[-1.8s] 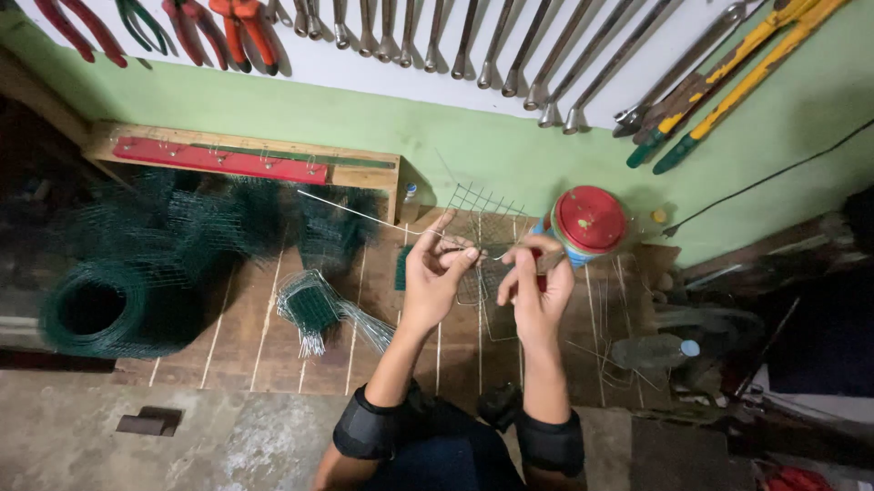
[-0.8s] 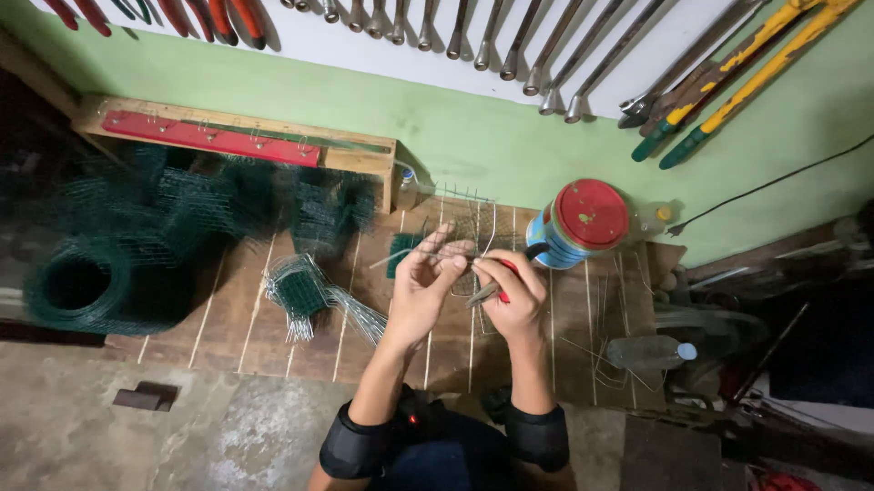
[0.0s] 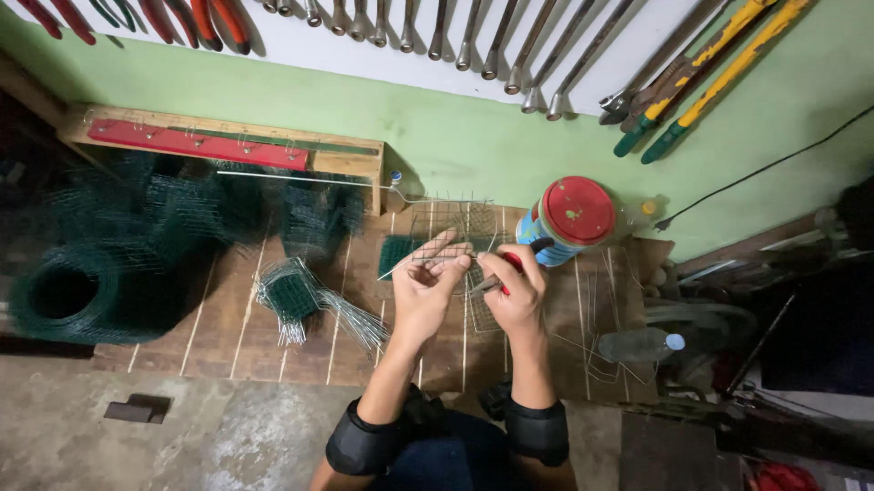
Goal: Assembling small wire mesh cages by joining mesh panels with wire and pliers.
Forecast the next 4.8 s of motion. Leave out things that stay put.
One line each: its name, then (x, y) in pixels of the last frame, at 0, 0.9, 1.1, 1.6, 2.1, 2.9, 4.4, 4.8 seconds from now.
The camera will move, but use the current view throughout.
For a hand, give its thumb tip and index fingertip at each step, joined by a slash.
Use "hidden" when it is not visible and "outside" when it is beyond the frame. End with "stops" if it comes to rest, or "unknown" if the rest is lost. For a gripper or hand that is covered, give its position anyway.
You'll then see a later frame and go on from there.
red-handled pliers: (497, 281) (516, 286) (514, 287) (482, 285) (472, 266) (471, 268) (479, 270) (498, 276)
left hand: (463, 260)/(454, 233) (475, 265)/(462, 235) (480, 268)/(469, 238) (467, 259)/(455, 240) (456, 254)/(445, 239) (457, 258)/(448, 243) (458, 264)/(449, 241) (468, 271)/(462, 240)
right hand: (481, 259)/(485, 253) (489, 261)/(510, 247) (495, 267)/(498, 259) (493, 265)/(485, 253) (477, 264)/(460, 270) (475, 263)/(464, 285) (474, 269)/(476, 271) (484, 277)/(496, 255)

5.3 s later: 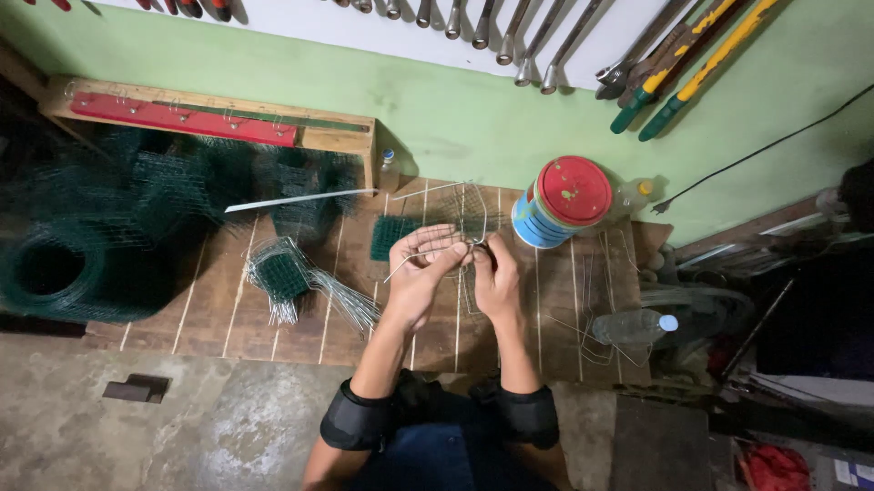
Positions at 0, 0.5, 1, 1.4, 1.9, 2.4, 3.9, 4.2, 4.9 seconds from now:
wire mesh panel on a bent wire frame: (452, 215) (445, 223) (432, 212) (429, 207) (416, 206) (413, 220) stops
red-handled pliers: (482, 252) (470, 254) (459, 247) (481, 263) (457, 248) stops
left hand: (459, 249)/(456, 230) (451, 248)/(447, 235) (442, 239)/(433, 221) (436, 236)/(429, 214) (421, 238)/(419, 218) (414, 249)/(419, 228) (411, 250)/(422, 234) stops
right hand: (477, 245)/(478, 251) (470, 252)/(463, 251) (455, 247)/(451, 241) (464, 246)/(461, 246) (452, 253)/(453, 234) (427, 264)/(442, 241) (426, 260)/(453, 238) (427, 255)/(455, 237) (424, 263)/(451, 237)

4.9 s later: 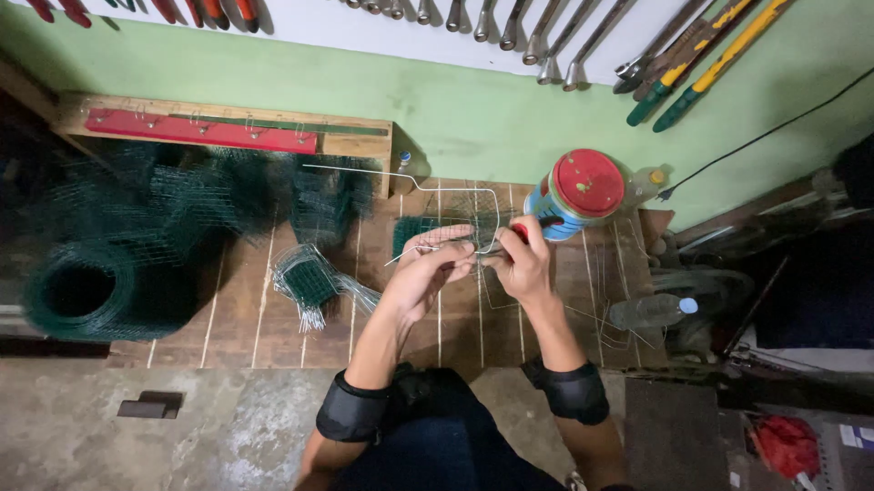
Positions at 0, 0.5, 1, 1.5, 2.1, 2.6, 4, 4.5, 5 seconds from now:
wire mesh panel on a bent wire frame: (463, 217) (468, 216) (461, 206) (477, 188) (499, 171) (490, 189) (471, 174) (467, 171) (463, 174)
red-handled pliers: (508, 241) (509, 242) (498, 240) (528, 216) (524, 217) (539, 221) (521, 224) stops
left hand: (462, 246)/(469, 230) (468, 247)/(473, 232) (466, 242)/(467, 226) (479, 222)/(475, 201) (478, 203)/(446, 169) (474, 187)/(457, 154) (503, 212)/(492, 175) (496, 204)/(485, 174) (495, 208)/(484, 181)
right hand: (478, 258)/(498, 231) (479, 255)/(504, 239) (472, 241)/(494, 226) (511, 203)/(510, 210) (530, 192)/(517, 208) (544, 195)/(531, 190) (521, 199)/(514, 201) (515, 204)/(507, 202) (502, 213)/(499, 205)

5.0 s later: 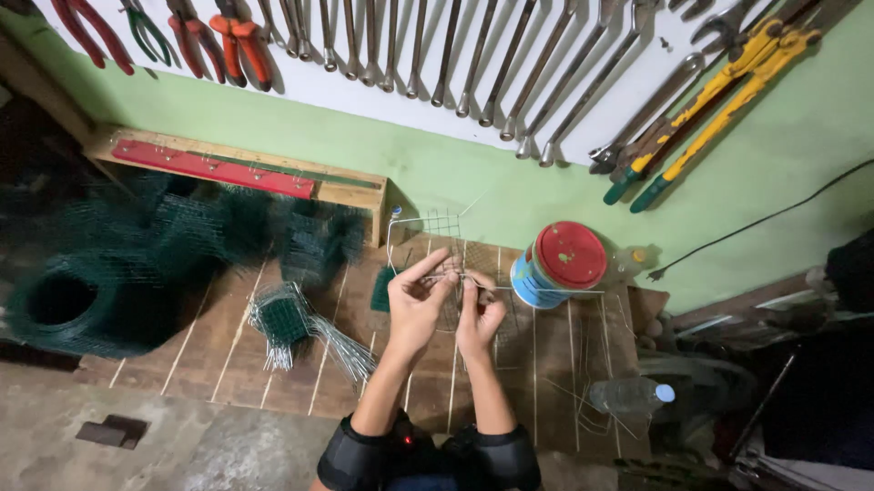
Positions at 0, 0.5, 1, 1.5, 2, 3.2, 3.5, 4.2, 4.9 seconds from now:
wire mesh panel on a bent wire frame: (432, 241) (429, 246) (435, 244) (433, 256) (399, 242) (385, 239) (392, 250) (381, 239) (373, 234)
red-handled pliers: (485, 299) (481, 302) (477, 299) (476, 295) (446, 283) (416, 293) (414, 299) (414, 295) (416, 279)
left hand: (454, 277)/(447, 250) (447, 284)/(442, 255) (451, 276)/(451, 255) (434, 276)/(438, 263) (410, 268)/(409, 249) (410, 268)/(404, 246) (401, 265)/(404, 251) (405, 269)/(401, 249) (396, 267)/(393, 243)
right hand: (470, 282)/(467, 275) (462, 284)/(463, 279) (467, 282)/(461, 294) (465, 283)/(473, 285) (434, 269)/(432, 281) (426, 276)/(407, 271) (429, 276)/(409, 299) (424, 275)/(403, 290) (412, 278)/(424, 268)

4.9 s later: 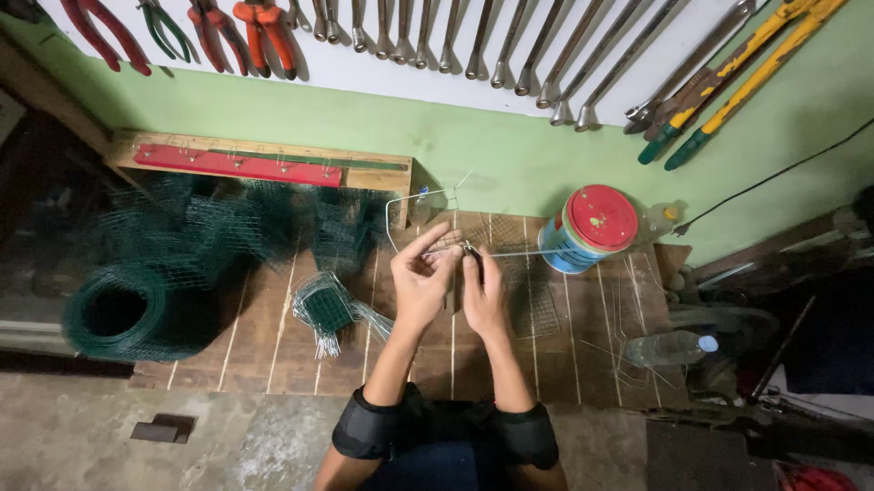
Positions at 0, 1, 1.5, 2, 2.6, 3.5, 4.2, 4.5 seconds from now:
wire mesh panel on a bent wire frame: (429, 218) (452, 223) (455, 234) (436, 223) (441, 223) (458, 229) (452, 228) (451, 231)
red-handled pliers: (471, 259) (496, 268) (486, 268) (480, 265) (493, 282) (507, 286) stops
left hand: (456, 250)/(449, 225) (476, 262)/(470, 232) (473, 259)/(468, 242) (466, 254)/(456, 231) (461, 256)/(448, 223) (463, 269)/(455, 237) stops
right hand: (469, 258)/(477, 247) (487, 258)/(491, 259) (487, 264)/(477, 256) (478, 261)/(478, 254) (498, 261)/(489, 262) (515, 262)/(508, 272) (507, 262)/(499, 270) (508, 261)/(498, 271)

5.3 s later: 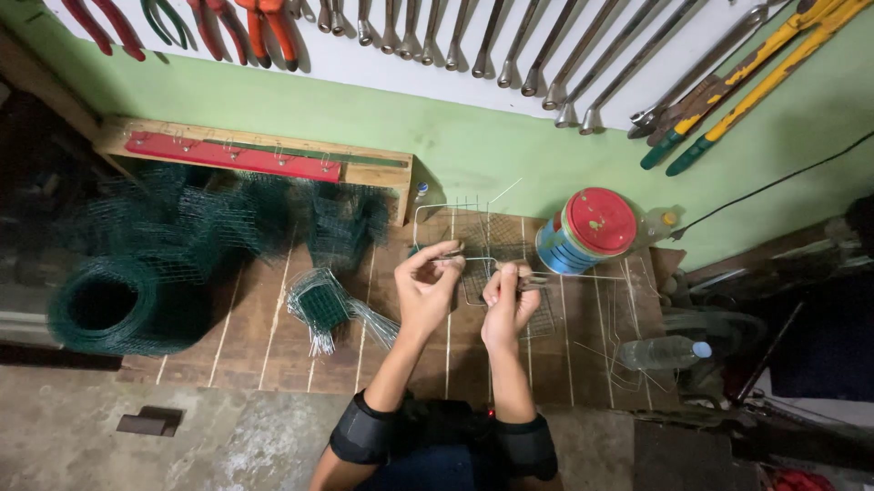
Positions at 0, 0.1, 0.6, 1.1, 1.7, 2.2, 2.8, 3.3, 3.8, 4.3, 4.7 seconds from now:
wire mesh panel on a bent wire frame: (456, 230) (457, 230) (448, 220) (454, 222) (460, 227) (471, 242) (476, 233) (477, 233) (481, 237) (476, 235) (471, 240)
red-handled pliers: (513, 285) (514, 284) (478, 291) (468, 281) (470, 284) (471, 283) (493, 272) (497, 275) (500, 280) (495, 278) (493, 278)
left hand: (461, 262)/(458, 244) (458, 260)/(453, 244) (451, 256)/(449, 230) (459, 261)/(457, 235) (463, 265)/(461, 241) (462, 267)/(470, 249) (472, 271)/(475, 243) (477, 271)/(479, 246) stops
right hand: (511, 266)/(503, 281) (509, 265)/(500, 277) (489, 273)/(471, 266) (476, 270)/(463, 279) (477, 272)/(464, 286) (480, 269)/(467, 292) (488, 269)/(489, 257) (490, 268)/(494, 259) (491, 272)/(493, 260) (490, 274)/(491, 266) (488, 275)/(488, 267)

